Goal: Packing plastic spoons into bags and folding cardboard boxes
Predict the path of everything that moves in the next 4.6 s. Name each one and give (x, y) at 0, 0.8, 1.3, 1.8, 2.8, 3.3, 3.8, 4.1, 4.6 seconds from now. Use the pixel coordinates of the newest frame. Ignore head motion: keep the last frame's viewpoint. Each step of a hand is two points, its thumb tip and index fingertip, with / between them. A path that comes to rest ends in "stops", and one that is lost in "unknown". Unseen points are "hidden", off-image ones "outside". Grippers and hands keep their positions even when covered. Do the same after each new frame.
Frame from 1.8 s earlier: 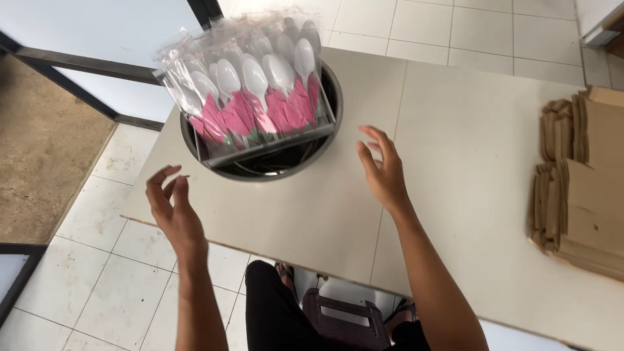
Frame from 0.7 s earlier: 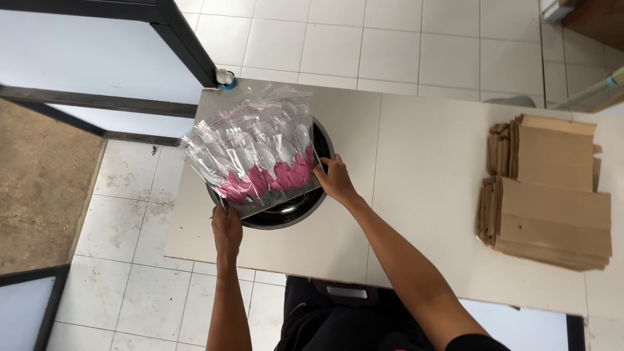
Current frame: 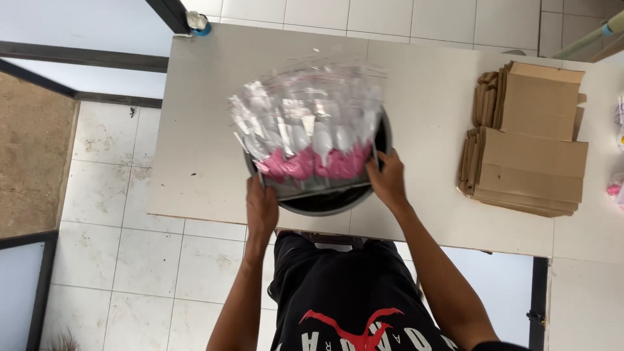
round steel bowl: (318, 156) (497, 261) (583, 314) (600, 309) (618, 293) (617, 297) (621, 293) (622, 293) outside
tray of bagged plastic spoons: (310, 132) (534, 251) (615, 315) (616, 306) outside outside outside outside outside
left hand: (270, 191)/(268, 177) (454, 246)/(453, 234) (566, 297)/(555, 292) (592, 275)/(579, 269) (601, 270)/(592, 249) (579, 270)/(594, 254) (595, 278)/(607, 251) (577, 269)/(588, 252) (582, 284)/(620, 251)
right hand: (370, 158)/(367, 155) (525, 323)/(514, 326) unknown

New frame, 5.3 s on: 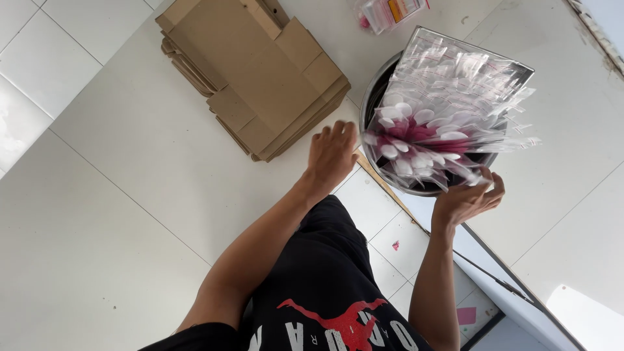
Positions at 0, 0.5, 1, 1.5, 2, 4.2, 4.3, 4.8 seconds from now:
stack of flat cardboard box blanks: (253, 73) (253, 73) (253, 73) (253, 73) (254, 71) (209, 190) (209, 193) (198, 206)
left hand: (354, 158)/(350, 144) (349, 187)/(345, 173) (299, 185)/(297, 177) (243, 150)/(226, 148) (253, 131)/(238, 147) (178, 276)/(178, 263) (181, 276)/(180, 264) (181, 277)/(180, 268)
right hand: (474, 190)/(480, 175) (464, 204)/(480, 182) (435, 197)/(422, 190) (439, 186)/(425, 185) (398, 195)/(382, 191) (267, 189)/(274, 174) (255, 194)/(273, 172) (230, 218)/(239, 194)

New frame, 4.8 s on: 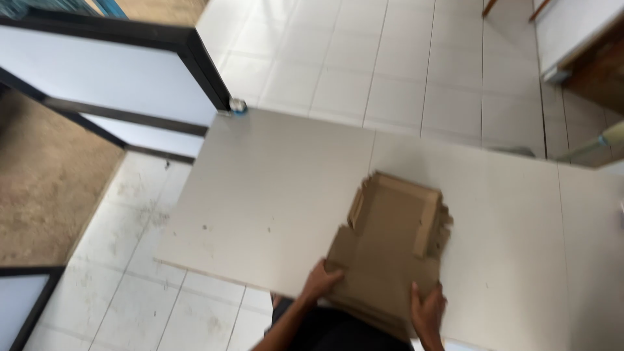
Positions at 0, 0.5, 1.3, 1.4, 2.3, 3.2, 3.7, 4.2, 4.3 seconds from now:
stack of flat cardboard box blanks: (390, 249) (352, 229) (344, 219) (346, 219) (471, 218) (518, 210) stops
left hand: (341, 273)/(334, 264) (317, 256)/(299, 251) (318, 250)/(294, 226) (319, 251)/(294, 227) (443, 247)/(418, 213) (475, 239)/(462, 217) (421, 275)/(425, 253) (339, 296)/(340, 296) (336, 310)/(336, 309)
right hand: (415, 285)/(432, 278) (375, 261)/(397, 255) (376, 255)/(389, 254) (378, 255)/(391, 253) (503, 259)/(516, 262) (553, 251)/(560, 247) (561, 268)/(578, 265) (584, 279)/(582, 259) (587, 276)/(585, 255)

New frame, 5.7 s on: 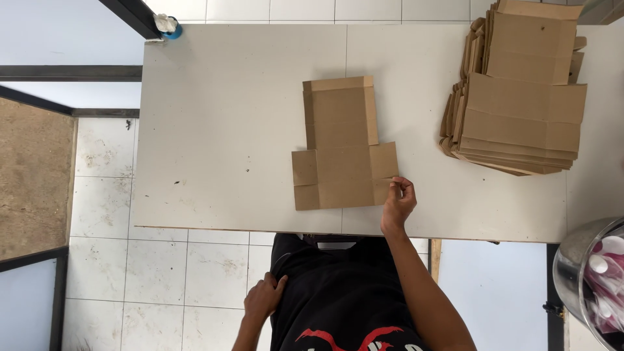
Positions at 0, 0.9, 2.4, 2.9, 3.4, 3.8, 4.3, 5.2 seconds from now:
left hand: (285, 277)/(273, 284) (284, 274)/(286, 281) unknown
right hand: (394, 186)/(394, 181) (395, 262)/(396, 270) outside (575, 184)/(566, 171) (385, 192)/(385, 173) (383, 193)/(402, 171) (386, 197)/(402, 176) (386, 201)/(401, 182)

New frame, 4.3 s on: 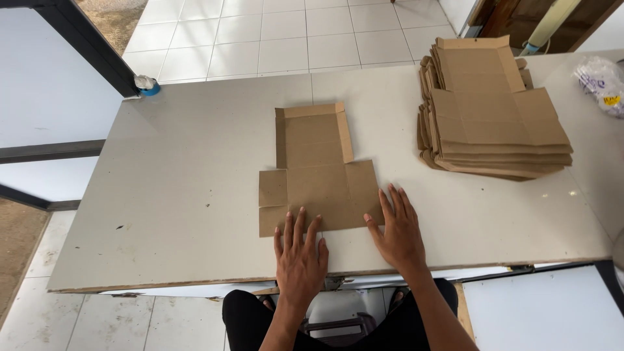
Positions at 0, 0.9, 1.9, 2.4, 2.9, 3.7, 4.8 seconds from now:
single cardboard box blank: (316, 170) (316, 170) (316, 170) (318, 168) (317, 164) (315, 149) (315, 144)
left hand: (321, 241)/(319, 218) (323, 242)/(321, 221) (321, 242)/(319, 221) (321, 243)/(319, 222) (312, 217)/(316, 202) (323, 169)/(326, 149) (321, 155)/(320, 138)
right hand: (368, 218)/(381, 190) (368, 219)/(382, 196) (366, 219)/(381, 195) (365, 220)/(372, 190) (331, 222)/(329, 200) (331, 173)/(334, 153) (334, 171)/(336, 162)

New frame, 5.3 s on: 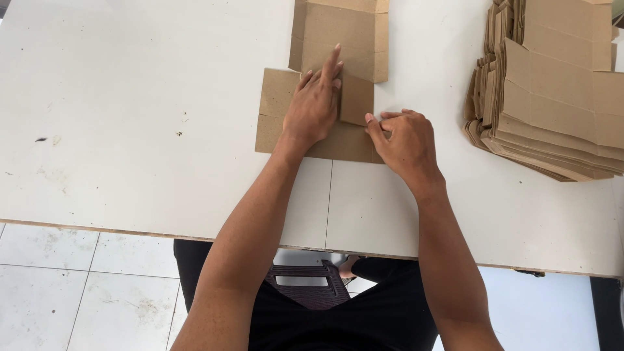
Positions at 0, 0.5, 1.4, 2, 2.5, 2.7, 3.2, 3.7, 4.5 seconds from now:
left hand: (332, 83)/(336, 48) (334, 96)/(349, 88) (336, 100)/(351, 90) (392, 176)/(401, 145) (393, 167)/(404, 139) (393, 167)/(406, 137) (406, 148)/(410, 120) (379, 124)/(387, 116) (374, 150)/(374, 126)
right hand: (369, 118)/(381, 146) (348, 130)/(367, 154) (391, 108)/(406, 91) (408, 103)/(399, 92) (420, 107)/(400, 91) (420, 107)/(401, 92) (417, 104)/(404, 93) (411, 101)/(404, 91) (410, 104)/(405, 95)

